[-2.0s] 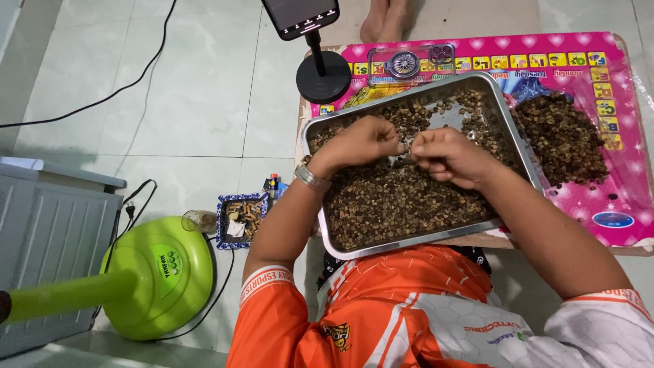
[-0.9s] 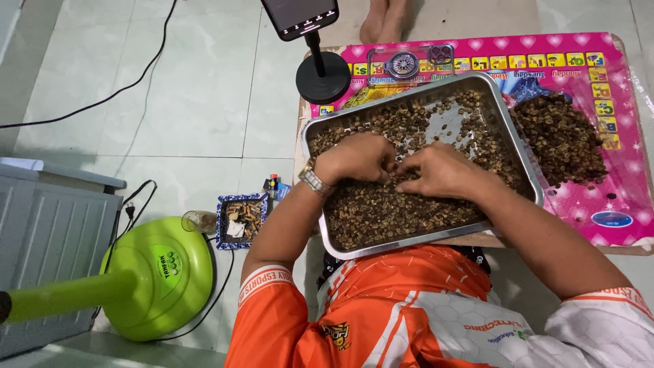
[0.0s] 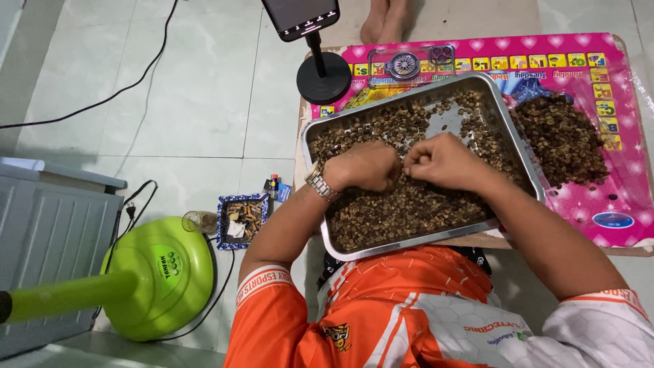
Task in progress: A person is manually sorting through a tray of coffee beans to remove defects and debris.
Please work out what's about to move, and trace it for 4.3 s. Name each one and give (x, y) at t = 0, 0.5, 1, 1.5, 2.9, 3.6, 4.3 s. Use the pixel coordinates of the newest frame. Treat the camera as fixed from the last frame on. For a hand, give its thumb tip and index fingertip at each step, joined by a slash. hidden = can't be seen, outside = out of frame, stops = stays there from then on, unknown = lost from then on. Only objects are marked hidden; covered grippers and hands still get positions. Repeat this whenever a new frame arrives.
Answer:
left hand: (387, 187)/(387, 185) (395, 144)/(388, 151) (427, 168)/(437, 162) (399, 153)/(397, 145) (401, 168)/(405, 167) (297, 56)/(261, 15) (312, 34)/(296, 15)
right hand: (415, 174)/(412, 173) (420, 161)/(418, 160) (424, 124)/(411, 148) (408, 157)/(432, 177) (413, 155)/(426, 172) (400, 163)/(424, 174) (397, 164)/(424, 177)

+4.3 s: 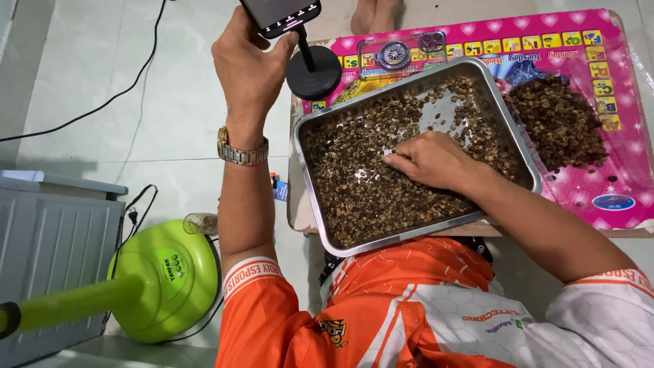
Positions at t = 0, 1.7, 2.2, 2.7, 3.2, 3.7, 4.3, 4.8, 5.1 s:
left hand: (292, 36)/(273, 17) outside (226, 30)/outside (281, 5)/outside (299, 98)/(265, 72) (280, 64)/(269, 58) (270, 11)/outside outside (252, 2)/outside

